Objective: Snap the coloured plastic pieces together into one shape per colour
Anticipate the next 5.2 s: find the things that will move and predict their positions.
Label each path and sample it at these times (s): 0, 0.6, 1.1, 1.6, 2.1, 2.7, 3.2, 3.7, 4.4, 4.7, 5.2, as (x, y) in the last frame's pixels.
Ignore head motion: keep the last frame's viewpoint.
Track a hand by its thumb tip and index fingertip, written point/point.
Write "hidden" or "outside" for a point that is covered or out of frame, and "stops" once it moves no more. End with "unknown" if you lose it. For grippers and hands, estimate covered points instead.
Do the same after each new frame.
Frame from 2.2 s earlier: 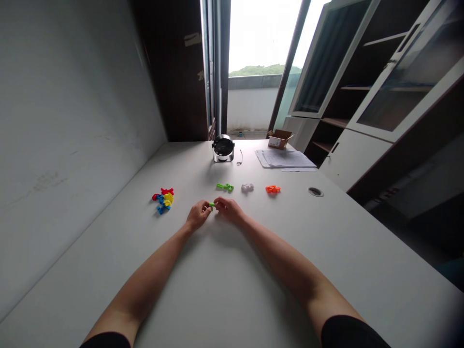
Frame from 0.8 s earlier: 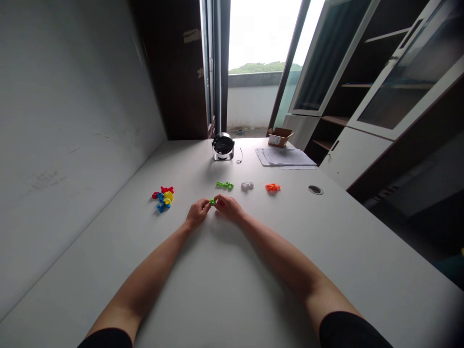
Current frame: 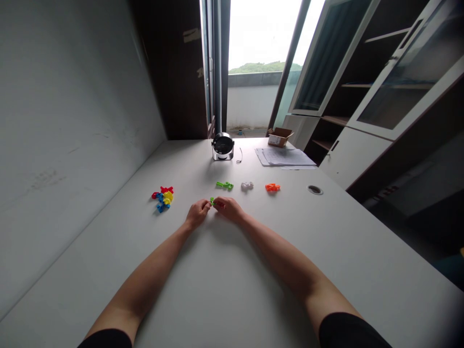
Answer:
green plastic piece: (212, 202) (214, 204) (212, 202) (210, 201) (211, 203) (211, 204) (218, 200) (219, 200) (221, 193) (222, 191) (224, 188)
right hand: (215, 206)/(214, 206) (216, 205)/(219, 209) (217, 203)/(217, 206) (216, 208)/(212, 209) (217, 206)/(214, 204) (217, 207)/(214, 204) (224, 202)/(222, 199) (221, 202)/(219, 200) stops

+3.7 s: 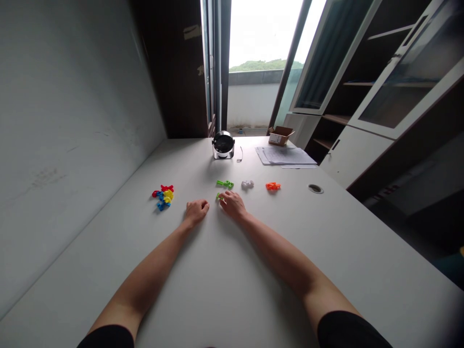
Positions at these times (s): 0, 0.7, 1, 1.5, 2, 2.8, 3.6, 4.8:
green plastic piece: (219, 198) (221, 192) (222, 190) stops
yellow plastic piece: hidden hidden hidden hidden hidden hidden (185, 198) (207, 201)
left hand: (209, 204)/(209, 208) (209, 205)/(209, 209) (209, 205)/(209, 208) (209, 205)/(209, 208) (209, 205)/(209, 208) (180, 192)/(182, 193) (186, 196)/(188, 195) (207, 204)/(210, 196)

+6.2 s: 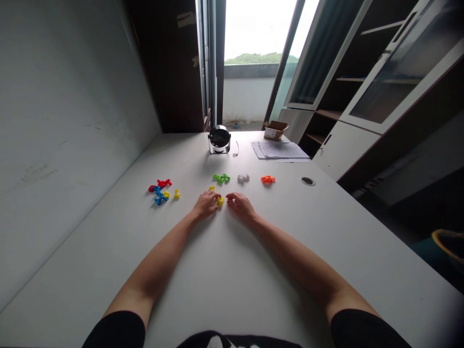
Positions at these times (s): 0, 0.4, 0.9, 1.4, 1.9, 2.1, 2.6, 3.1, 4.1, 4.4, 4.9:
yellow plastic piece: (220, 202) (224, 204) (225, 202) (226, 202) (224, 199) (222, 199) (223, 192) stops
yellow plastic piece: (212, 189) (212, 189) (212, 189) (212, 189) (212, 189) (212, 189) (213, 188) (210, 196) (219, 198) stops
left hand: (217, 205)/(221, 199) (220, 206)/(223, 203) (223, 205)/(222, 205) (223, 205)/(224, 203) (220, 198)/(219, 205) (218, 197)/(216, 203) (215, 197)/(217, 190) (211, 198)/(213, 195) (219, 200)/(218, 200) (219, 203)/(221, 197) (219, 204)/(221, 197)
right hand: (230, 202)/(226, 199) (227, 205)/(224, 204) (225, 205)/(226, 201) (229, 200)/(227, 201) (226, 202)/(224, 200) (223, 200)/(223, 200) (224, 193)/(225, 192) (225, 196)/(222, 196) (223, 202)/(221, 200) (224, 200)/(223, 201) (225, 198)/(224, 200)

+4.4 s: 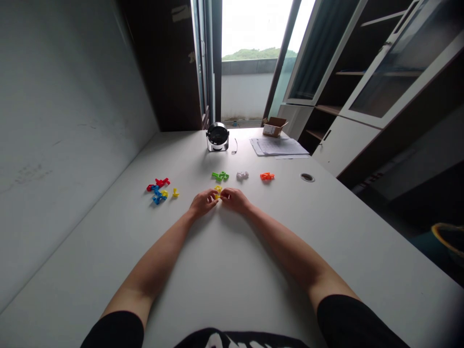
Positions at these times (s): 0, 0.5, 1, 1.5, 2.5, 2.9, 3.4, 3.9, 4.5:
yellow plastic piece: (218, 196) (219, 196) (218, 195) (219, 195) (217, 194) (217, 194) (220, 193) (227, 189) (223, 190)
right hand: (223, 198)/(222, 199) (223, 196)/(223, 198) (221, 197)/(224, 198) (220, 196)/(226, 200) (221, 197)/(219, 194) (222, 198)/(218, 195) (223, 197)/(220, 194) (228, 192)/(228, 189) (226, 194)/(224, 189)

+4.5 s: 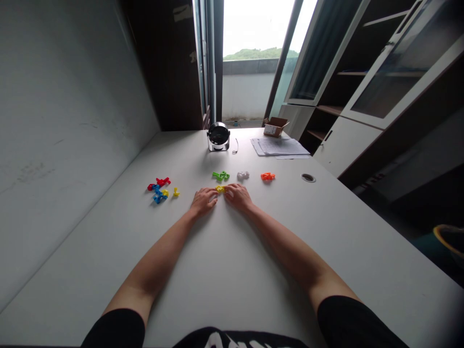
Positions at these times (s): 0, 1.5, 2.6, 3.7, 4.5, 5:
yellow plastic piece: (176, 192) (205, 192) (218, 193) stops
left hand: (216, 200)/(219, 195) (204, 195)/(208, 191) (216, 193)/(216, 191) (219, 197)/(221, 190) (219, 196)/(219, 191) (218, 194)/(219, 199)

